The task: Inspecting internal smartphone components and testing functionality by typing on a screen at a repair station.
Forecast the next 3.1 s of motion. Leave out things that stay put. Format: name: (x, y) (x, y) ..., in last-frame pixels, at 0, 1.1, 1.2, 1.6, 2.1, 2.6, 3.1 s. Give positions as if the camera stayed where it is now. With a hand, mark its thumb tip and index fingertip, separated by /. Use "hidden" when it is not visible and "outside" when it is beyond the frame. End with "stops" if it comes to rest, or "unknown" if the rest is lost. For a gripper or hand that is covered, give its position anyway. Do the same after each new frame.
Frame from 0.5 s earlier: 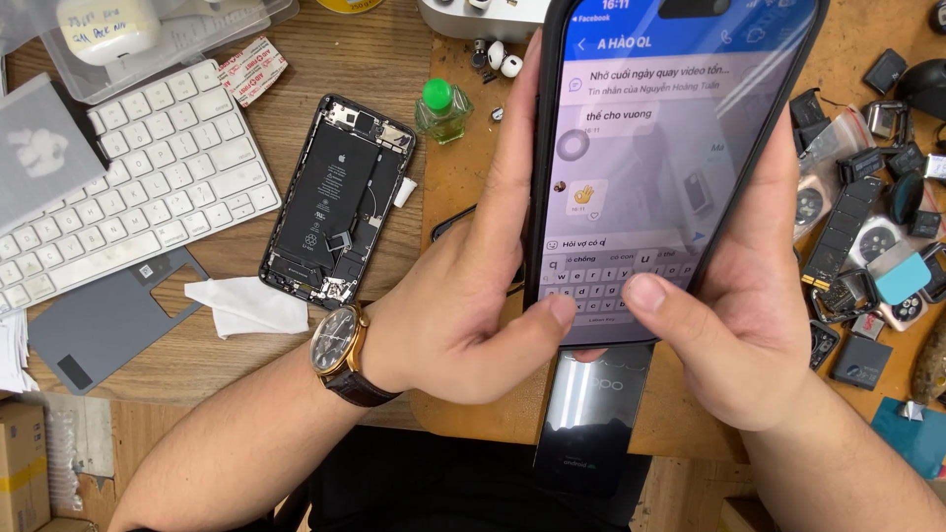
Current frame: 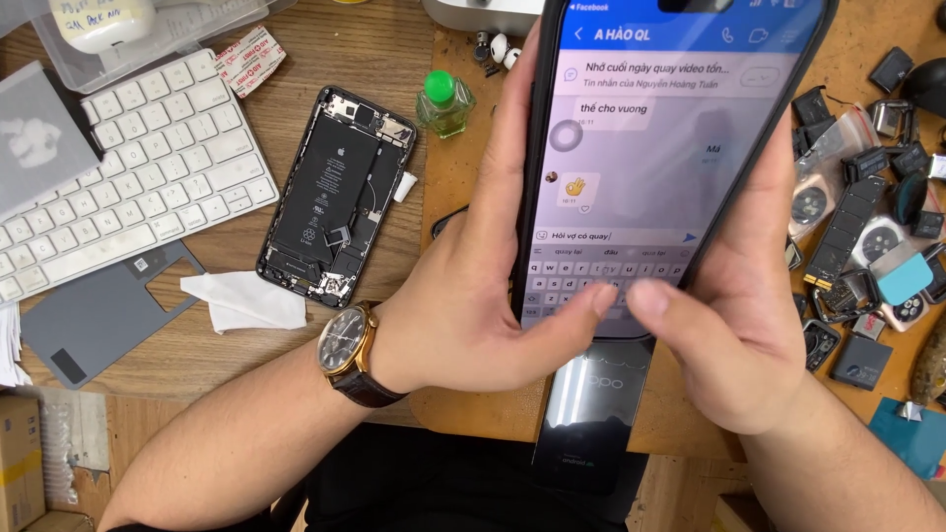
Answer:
black smartphone with lit chat screen: (650, 155) (677, 156) (668, 155) stops
left hand: (615, 288)/(517, 59) (600, 322)/(539, 68) (598, 319)/(534, 68) (593, 315)/(521, 63) (601, 301)/(523, 59) (604, 303)/(527, 59) (595, 298)/(519, 60)
right hand: (643, 289)/(766, 87) (720, 256)/(795, 98) (719, 272)/(777, 83) (695, 297)/(777, 79) (652, 306)/(803, 95) (643, 308)/(807, 98) (628, 299)/(801, 92)

